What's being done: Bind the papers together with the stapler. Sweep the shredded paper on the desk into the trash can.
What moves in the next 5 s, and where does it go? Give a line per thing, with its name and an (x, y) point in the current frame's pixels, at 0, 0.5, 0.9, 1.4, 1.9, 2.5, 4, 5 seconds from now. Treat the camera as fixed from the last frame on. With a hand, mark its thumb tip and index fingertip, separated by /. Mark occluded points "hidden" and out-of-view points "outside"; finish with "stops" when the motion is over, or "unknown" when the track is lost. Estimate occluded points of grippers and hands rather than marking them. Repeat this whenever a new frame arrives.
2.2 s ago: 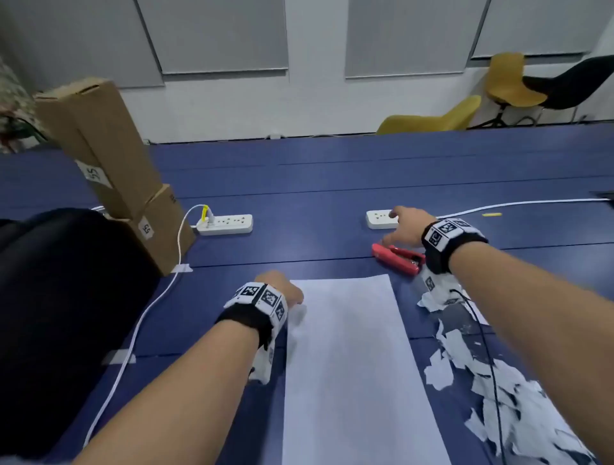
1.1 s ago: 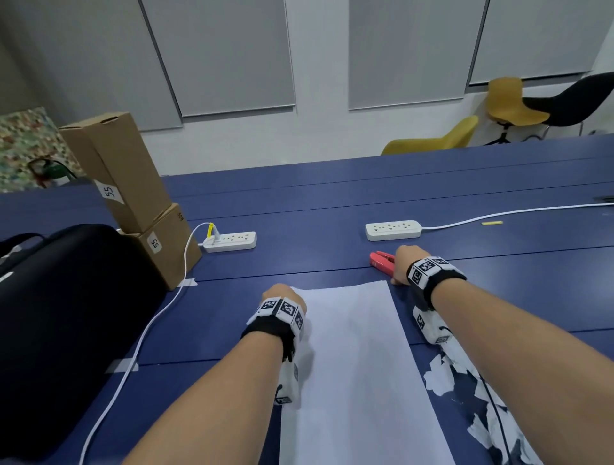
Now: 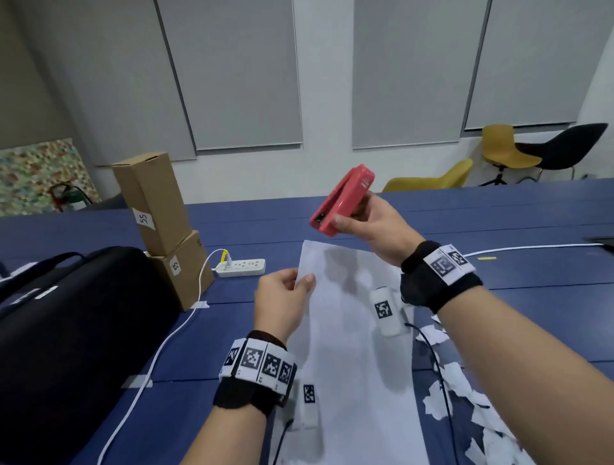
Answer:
stack of white paper sheets: (353, 355) (353, 315) (353, 313) (309, 318) (303, 291) (290, 314) (303, 323) (303, 323)
red stapler: (342, 199) (330, 172) (327, 169) (392, 257) (397, 304) stops
left hand: (311, 276)/(317, 282) (307, 241)/(317, 239) (311, 237)/(317, 241) (255, 251)/(257, 251) (253, 242)/(256, 242) (253, 304)/(254, 307) outside/(393, 458) outside/(452, 456)
right hand: (332, 220)/(334, 198) (319, 200)/(318, 179) (316, 200)/(318, 174) (390, 271)/(395, 273) (389, 246)/(367, 272) (320, 295)/(320, 298) outside outside

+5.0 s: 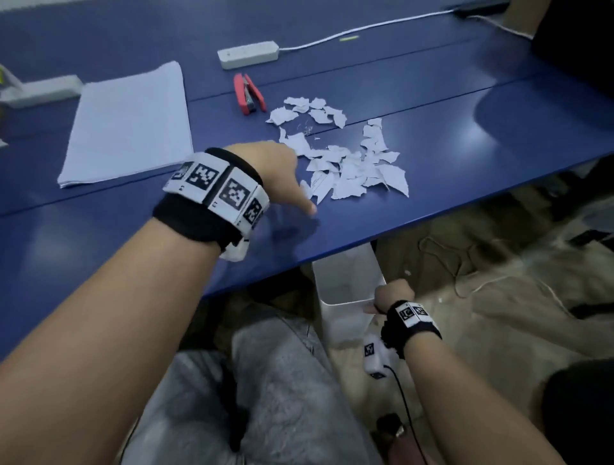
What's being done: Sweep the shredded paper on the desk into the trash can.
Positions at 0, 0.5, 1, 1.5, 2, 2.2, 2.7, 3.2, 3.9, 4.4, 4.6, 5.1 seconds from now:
pile of torn white paper scraps: (341, 153) (341, 153) (328, 153) (326, 163) (325, 151) (323, 151) (324, 141) (330, 147) (331, 128) (342, 147) (340, 152) (350, 173)
small white trash can: (349, 290) (352, 289) (357, 291) (361, 312) (359, 287) (362, 288) (372, 304) (370, 295) (365, 295) (360, 291) (362, 292) (367, 288)
left hand: (316, 211)/(275, 187) (382, 197)/(372, 188) (371, 208)/(360, 173) (385, 259)/(378, 231) (321, 214)/(305, 188) (346, 241)/(330, 211) (360, 197)/(349, 184) (382, 227)/(361, 207) (335, 161)/(317, 143) (350, 199)/(334, 176) (368, 169)/(351, 154) (384, 144)/(361, 156)
right hand: (379, 295)/(382, 294) (399, 287)/(391, 290) (402, 293)/(396, 293) (408, 288)/(402, 289) (406, 289)/(404, 287) (407, 290)/(404, 290) (437, 330)/(433, 330) (427, 310)/(425, 312) (424, 306)/(419, 303) (416, 297)/(414, 302) (420, 300)/(412, 301) (426, 295)/(417, 295)

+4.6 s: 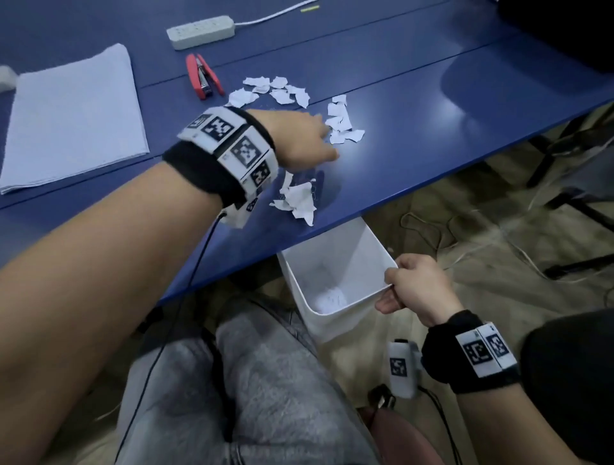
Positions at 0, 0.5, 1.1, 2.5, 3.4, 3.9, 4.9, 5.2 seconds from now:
pile of torn white paper scraps: (302, 134) (315, 155) (312, 167) (289, 187) (274, 97) (265, 89) (301, 90) (323, 123)
small white trash can: (336, 276) (340, 272) (342, 269) (349, 276) (347, 276) (346, 272) (345, 258) (345, 253)
left hand: (330, 150)/(313, 136) (346, 123)/(324, 137) (370, 154)/(338, 170) (356, 219)/(352, 208) (342, 208)/(324, 188) (343, 186)/(333, 176) (304, 90)/(290, 88) (332, 116)/(313, 115)
right hand: (392, 279)/(386, 281) (398, 274)/(390, 275) (397, 268)/(391, 267) (401, 275)/(396, 277) (399, 274)/(392, 276) (401, 273)/(394, 276) (389, 246)/(383, 247) (384, 236)/(379, 238)

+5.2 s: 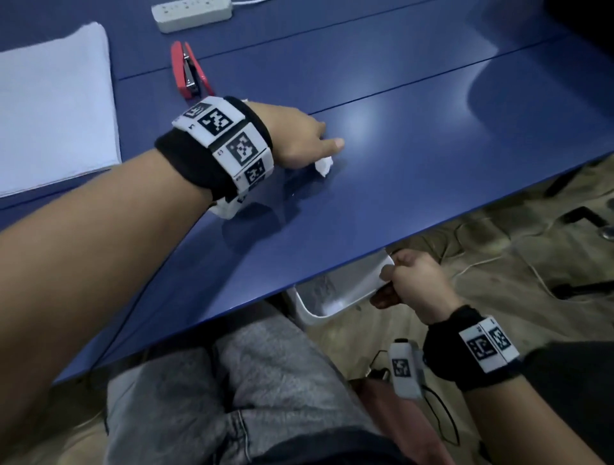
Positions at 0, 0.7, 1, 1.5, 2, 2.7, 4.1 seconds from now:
pile of torn white paper scraps: (319, 163) (303, 166) (300, 180) (300, 180) (300, 180) (349, 276) (338, 291)
small white trash can: (341, 288) (340, 287) (337, 288) (338, 290) (334, 290) (335, 303) (335, 311)
left hand: (336, 137)/(315, 129) (307, 148)/(300, 147) (293, 121)/(289, 112) (306, 146)/(303, 138) (302, 137)/(305, 126) (350, 227)/(344, 215) (331, 225)/(316, 204)
right hand: (386, 273)/(379, 275) (384, 269)/(379, 268) (385, 270)/(379, 269) (384, 270)/(377, 270) (384, 269)/(379, 265) (395, 301)/(390, 304) (398, 311)/(392, 312)

